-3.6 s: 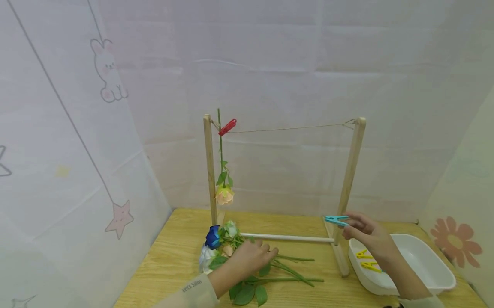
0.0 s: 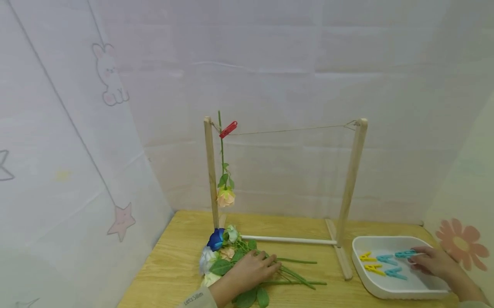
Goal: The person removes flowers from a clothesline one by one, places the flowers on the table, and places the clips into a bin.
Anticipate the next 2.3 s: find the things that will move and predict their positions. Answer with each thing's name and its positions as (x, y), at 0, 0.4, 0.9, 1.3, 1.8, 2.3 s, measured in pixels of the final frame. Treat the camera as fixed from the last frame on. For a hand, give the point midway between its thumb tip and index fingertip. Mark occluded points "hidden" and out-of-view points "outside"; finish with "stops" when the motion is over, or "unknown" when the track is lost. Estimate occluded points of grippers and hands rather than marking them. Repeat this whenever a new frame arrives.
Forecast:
left hand: (269, 271) (267, 264) (262, 248) (253, 226) (240, 207) unknown

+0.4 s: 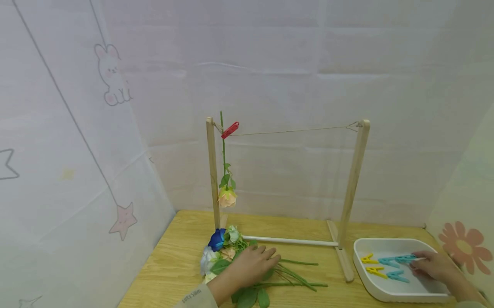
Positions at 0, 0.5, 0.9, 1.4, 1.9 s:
left hand: (268, 265) (263, 248) (254, 227) (241, 208) unknown

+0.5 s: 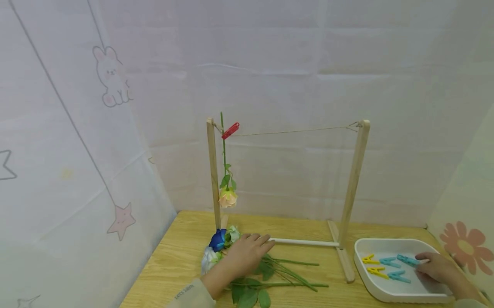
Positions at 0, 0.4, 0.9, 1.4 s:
left hand: (263, 249) (255, 227) (242, 208) unknown

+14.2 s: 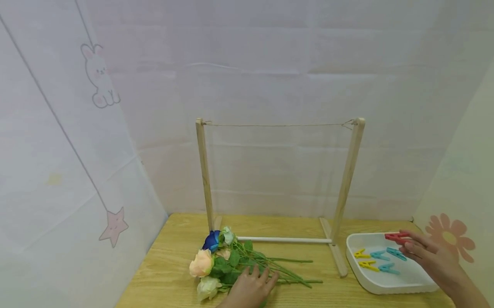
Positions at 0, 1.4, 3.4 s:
red clothespin: (398, 238) (403, 252) (407, 269)
right hand: (397, 238) (398, 254) unknown

